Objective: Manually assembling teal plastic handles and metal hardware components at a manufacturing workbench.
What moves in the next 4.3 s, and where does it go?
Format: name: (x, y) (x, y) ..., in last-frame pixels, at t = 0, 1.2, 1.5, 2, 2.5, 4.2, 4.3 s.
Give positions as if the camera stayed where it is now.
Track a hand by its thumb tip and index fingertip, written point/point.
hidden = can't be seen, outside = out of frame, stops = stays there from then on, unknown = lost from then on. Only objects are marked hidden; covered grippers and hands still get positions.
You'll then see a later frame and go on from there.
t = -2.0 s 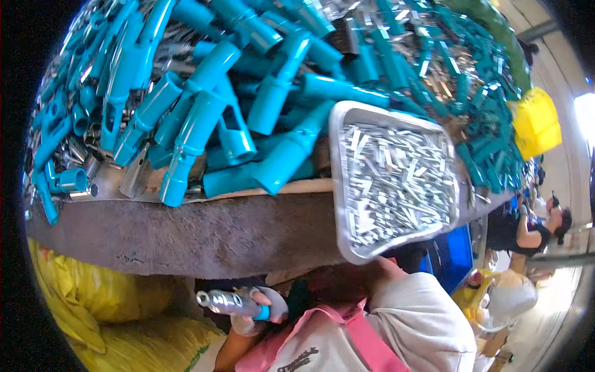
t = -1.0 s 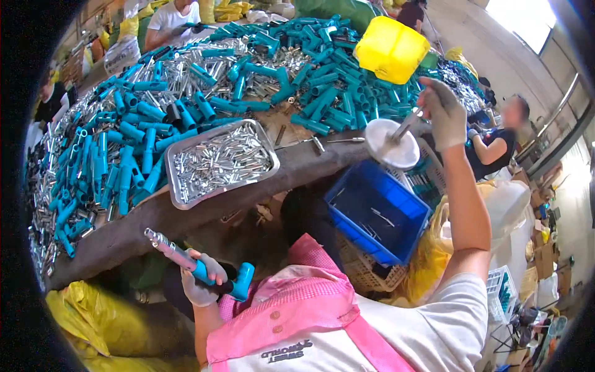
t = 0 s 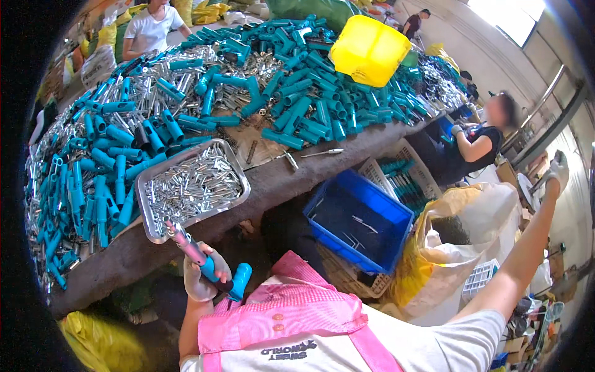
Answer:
teal-handled tool with metal barrel: (208, 268) (209, 274) (206, 275) (198, 279) (198, 279) (46, 188) (45, 184)
metal rod with round disc base: (542, 181) (466, 105) (457, 98) (444, 85) (436, 77) outside outside
left hand: (194, 267)/(208, 251) (193, 273)/(206, 255) (190, 276)/(204, 257) (183, 279)/(196, 260) (183, 280)/(196, 262) (41, 187)/(48, 179) (40, 183)/(48, 176)
right hand: (553, 151)/(555, 148) (487, 71)/(486, 70) (478, 62)/(476, 61) (463, 47)/(463, 47) (456, 37)/(453, 35) outside outside

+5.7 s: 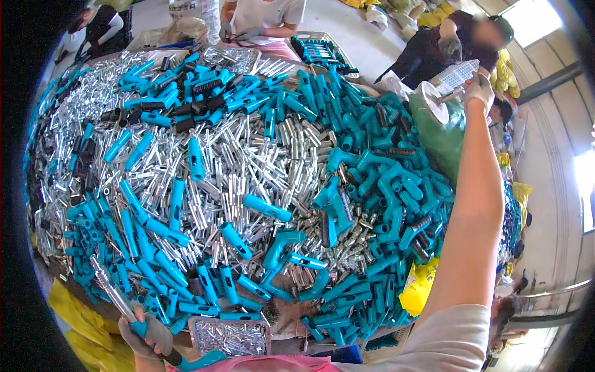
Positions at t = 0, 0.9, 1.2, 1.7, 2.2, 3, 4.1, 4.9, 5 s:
teal-handled tool with metal barrel: (140, 328) (151, 331) (153, 331) outside outside outside outside stops
left hand: (120, 312)/(138, 318) (132, 316)/(150, 321) (134, 312)/(150, 323) (171, 371)/outside outside outside outside/(220, 370) stops
right hand: (475, 76)/(473, 73) (463, 100)/(457, 96) (324, 226)/(316, 217) outside/(189, 364) outside outside outside/(236, 369) outside/(228, 368) outside/(229, 365)

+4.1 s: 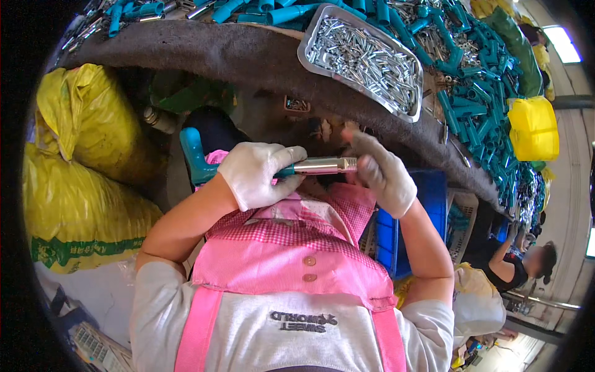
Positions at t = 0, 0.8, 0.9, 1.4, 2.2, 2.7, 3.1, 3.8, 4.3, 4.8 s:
teal-handled tool with metal barrel: (284, 170) (271, 177) (273, 178) (274, 181) (266, 142) (274, 152) (303, 199) (293, 178) (283, 174) (274, 177)
left hand: (296, 179)/(300, 158) (284, 187)/(286, 165) (286, 188)/(288, 166) (288, 193)/(288, 176) (257, 113)/(268, 96) (247, 117)/(247, 120) (285, 181)/(287, 177) (289, 177)/(287, 170) (287, 173)/(285, 171) (285, 165)/(283, 167)
right hand: (354, 174)/(348, 146) (339, 164)/(336, 133) (336, 166)/(336, 134) (333, 185)/(328, 165) (293, 216)/(306, 147) (325, 204)/(329, 184) (310, 211)/(314, 189) (299, 182)/(307, 169) (284, 176)/(295, 167) (280, 183)/(287, 178)

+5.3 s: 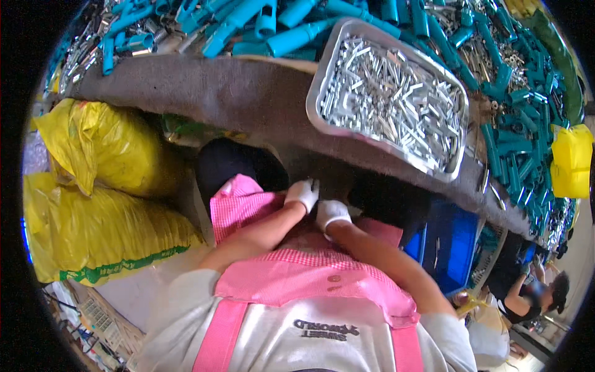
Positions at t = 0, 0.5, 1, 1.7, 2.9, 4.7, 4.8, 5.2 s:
teal-handled tool with metal barrel: hidden hidden hidden (301, 195) (308, 179) hidden hidden hidden
left hand: (321, 181)/(314, 185) (317, 176)/(312, 178) (311, 180)/(312, 174) (292, 178)/(299, 186) (285, 157)/(289, 154) (319, 178)/(311, 181) (319, 178)/(311, 182) (313, 179)/(307, 184)
right hand: (319, 214)/(324, 211) (321, 205)/(322, 205) (318, 206)/(319, 205) (312, 210)/(316, 195) (345, 226)/(351, 214) (321, 208)/(324, 207) stops

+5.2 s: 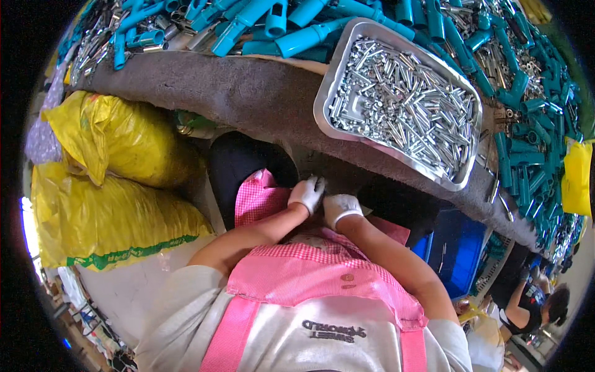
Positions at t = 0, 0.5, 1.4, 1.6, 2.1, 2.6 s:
left hand: (325, 180)/(319, 184) (313, 180)/(315, 178) (318, 175)/(315, 178) (308, 179)/(310, 177) (325, 177)/(323, 174) (318, 179)/(319, 175)

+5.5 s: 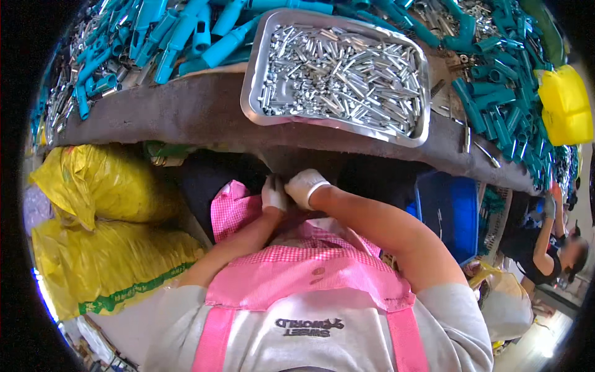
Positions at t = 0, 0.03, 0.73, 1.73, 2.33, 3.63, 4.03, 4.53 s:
left hand: (278, 176)/(278, 172) (277, 178)/(277, 175) (281, 177)/(281, 173) (292, 171)/(291, 173) (288, 174)/(288, 175) (287, 178)/(287, 171) (287, 171)/(285, 168) (286, 171)/(287, 171)
right hand: (298, 197)/(297, 194) (297, 198)/(296, 195) (297, 196)/(298, 193) (292, 211)/(300, 193) (302, 204)/(304, 200) (301, 204)/(304, 200) (302, 200)/(303, 198) (299, 211)/(304, 199)

